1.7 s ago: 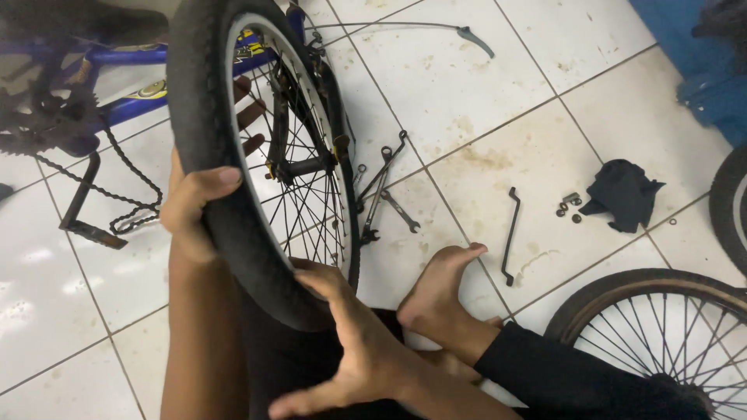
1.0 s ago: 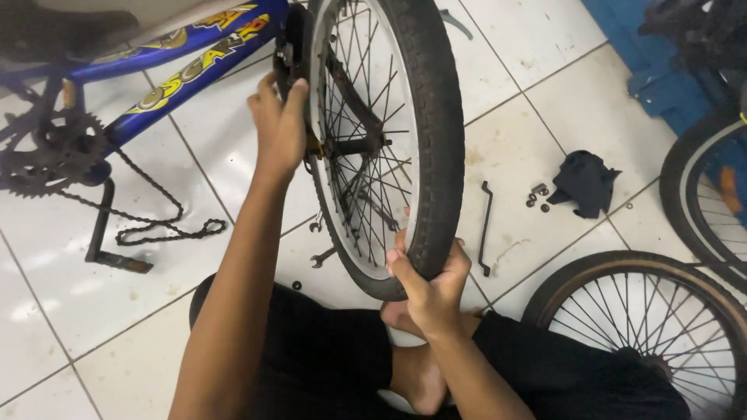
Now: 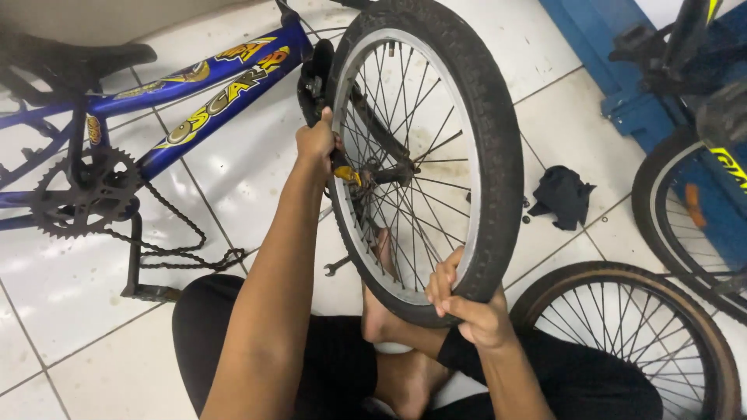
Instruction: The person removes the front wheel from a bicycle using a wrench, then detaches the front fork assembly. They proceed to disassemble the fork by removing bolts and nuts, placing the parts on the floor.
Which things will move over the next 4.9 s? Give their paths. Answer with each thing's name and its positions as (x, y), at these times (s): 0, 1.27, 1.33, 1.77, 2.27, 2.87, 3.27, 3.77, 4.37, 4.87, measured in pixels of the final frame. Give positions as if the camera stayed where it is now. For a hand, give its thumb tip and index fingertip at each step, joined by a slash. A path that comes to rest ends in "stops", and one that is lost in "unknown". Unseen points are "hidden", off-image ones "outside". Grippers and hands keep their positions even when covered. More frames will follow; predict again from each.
bicycle wheel with silver rim and black tire: (418, 166) hidden hidden hidden hidden (550, 146) (529, 147) (485, 110) (463, 118) (454, 100)
blue Oscar bicycle frame with black fork: (222, 103) (228, 85) (231, 84) (235, 95) stops
left hand: (322, 107)/(330, 123) (335, 121)/(335, 124) (338, 120)/(337, 126) (349, 137)/(346, 138) (386, 168)/(389, 178) (474, 282)/(473, 225) (455, 262)/(467, 244) (432, 215)/(442, 205) (417, 212)/(430, 199) (414, 189)/(428, 175)

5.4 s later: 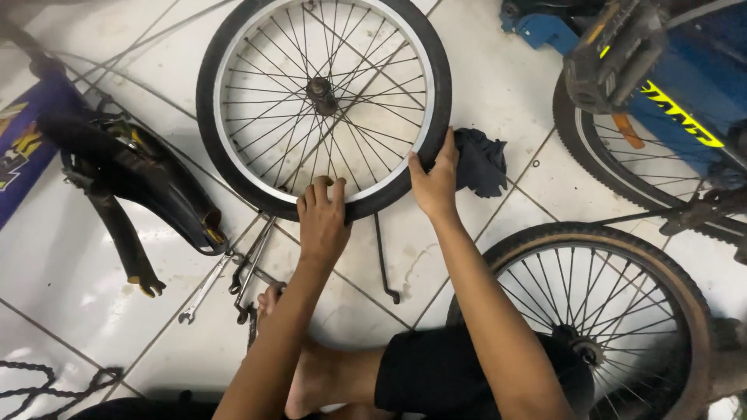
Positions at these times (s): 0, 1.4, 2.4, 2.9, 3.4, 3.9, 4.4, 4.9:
blue Oscar bicycle frame with black fork: (23, 152) outside outside outside outside outside outside outside
small steel wrench: hidden hidden hidden (280, 251) (289, 277) (297, 260) (300, 270) (304, 252)
left hand: (347, 220)/(342, 183) (172, 283)/(166, 268) (162, 316)/(151, 291) (125, 273)/(110, 257) (140, 274)/(131, 272) (72, 278)/(126, 288) (81, 275)/(135, 279) (82, 278)/(138, 284)
right hand: (412, 154)/(450, 126) (201, 263)/(216, 216) (220, 319)/(233, 255) (289, 251)/(292, 241) (294, 292)/(292, 274) (313, 274)/(313, 264) (335, 259)/(351, 252) (333, 265)/(342, 255)

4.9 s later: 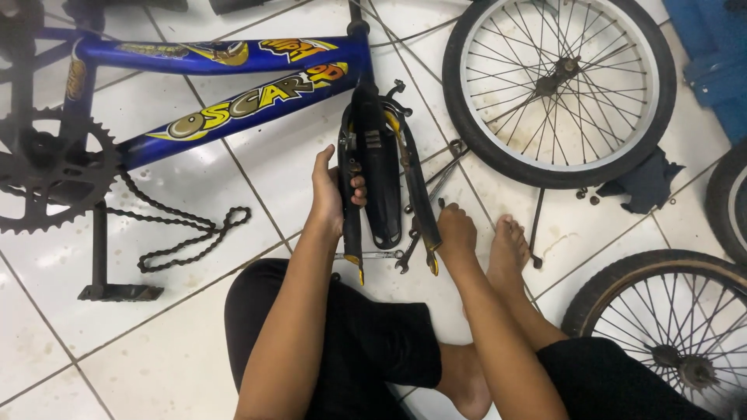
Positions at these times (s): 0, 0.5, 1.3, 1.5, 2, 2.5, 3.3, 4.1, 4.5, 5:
blue Oscar bicycle frame with black fork: (245, 105) (254, 109) (248, 106) (245, 105) (235, 111) stops
small steel wrench: (442, 207) (427, 181) (415, 186) (414, 185) (435, 178) (356, 135) (340, 147) (312, 149) (320, 129) (331, 154)
left hand: (330, 145)/(353, 169) (336, 149)/(360, 167) (333, 145)/(360, 158) (340, 145)/(360, 160) (325, 151)/(348, 173) (332, 168)/(328, 148) (335, 158)/(338, 140) (333, 163)/(338, 150) (338, 160)/(340, 150) (336, 162)/(342, 156)
right hand: (464, 226)/(469, 221) (426, 190)/(439, 191) (413, 199)/(425, 207) (413, 199)/(424, 209) (445, 195)/(449, 177) (380, 134)/(381, 131) (355, 137)/(355, 140) (317, 159)/(317, 154) (321, 143)/(317, 137) (326, 183)/(325, 159)

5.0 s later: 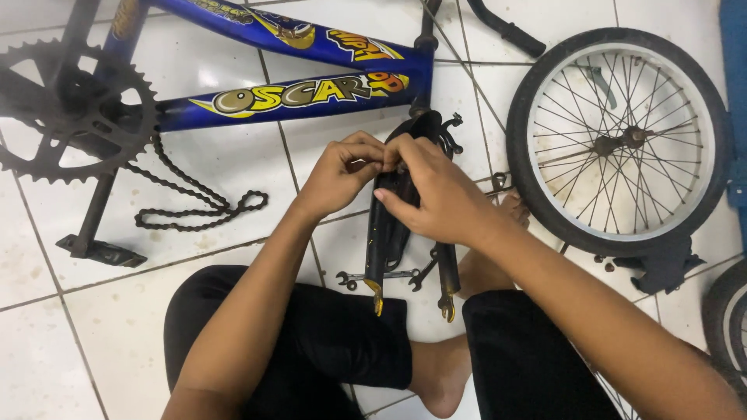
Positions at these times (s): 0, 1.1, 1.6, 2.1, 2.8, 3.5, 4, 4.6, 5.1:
small steel wrench: (397, 167) (395, 166) (391, 174) (391, 170) (398, 122) (390, 152) (388, 157) (390, 154) (388, 148)
left hand: (387, 167)/(395, 162) (361, 167)/(381, 186) (338, 165)/(383, 177) (347, 165)/(384, 176) (366, 159)/(393, 189) (366, 158)/(390, 187) (366, 154)/(392, 185) (378, 160)/(390, 185) (374, 163)/(389, 181)
right hand: (383, 193)/(387, 168) (374, 160)/(402, 207) (346, 193)/(362, 225) (342, 195)/(385, 222) (416, 62)/(444, 96) (361, 147)/(394, 190) (366, 139)/(401, 179) (360, 149)/(393, 190) (378, 126)/(402, 160)

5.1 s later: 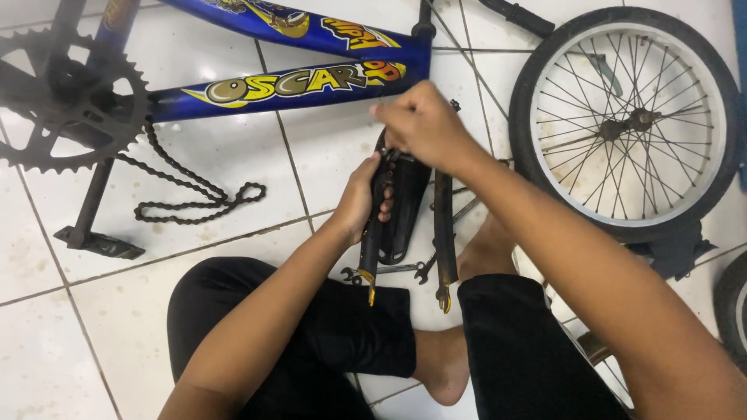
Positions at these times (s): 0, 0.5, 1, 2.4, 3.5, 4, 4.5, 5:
small steel wrench: (385, 138) (402, 118) (389, 145) hidden hidden hidden hidden hidden
left hand: (373, 154)/(388, 172) (369, 150)/(396, 174) (364, 147)/(388, 177) (383, 154)/(385, 149) stops
right hand: (374, 115)/(399, 149) (432, 38)/(447, 89) (371, 103)/(387, 158) (401, 153)/(396, 145) (395, 160)/(395, 153) stops

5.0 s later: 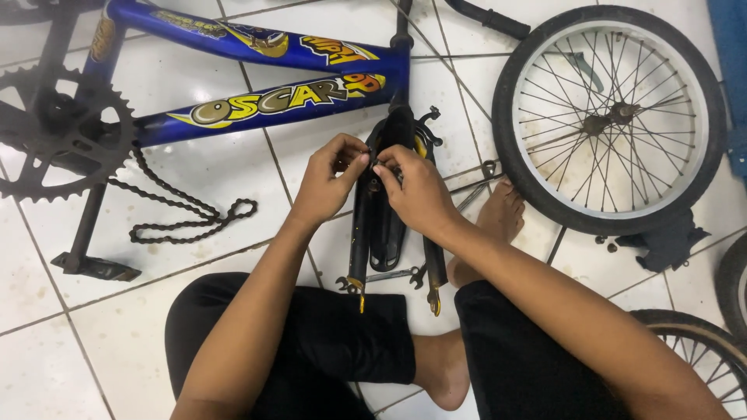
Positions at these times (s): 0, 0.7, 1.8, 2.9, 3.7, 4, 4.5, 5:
left hand: (367, 157)/(367, 154) (366, 158)/(367, 158) (360, 146)/(360, 162) (385, 160)/(389, 148) (389, 165)/(392, 146) (386, 165)/(385, 146) (384, 169)/(390, 131) (383, 162)/(386, 136)
right hand: (378, 167)/(381, 160) (378, 168)/(380, 160) (376, 169)/(378, 160) (411, 156)/(408, 149) (406, 159)/(402, 154) stops

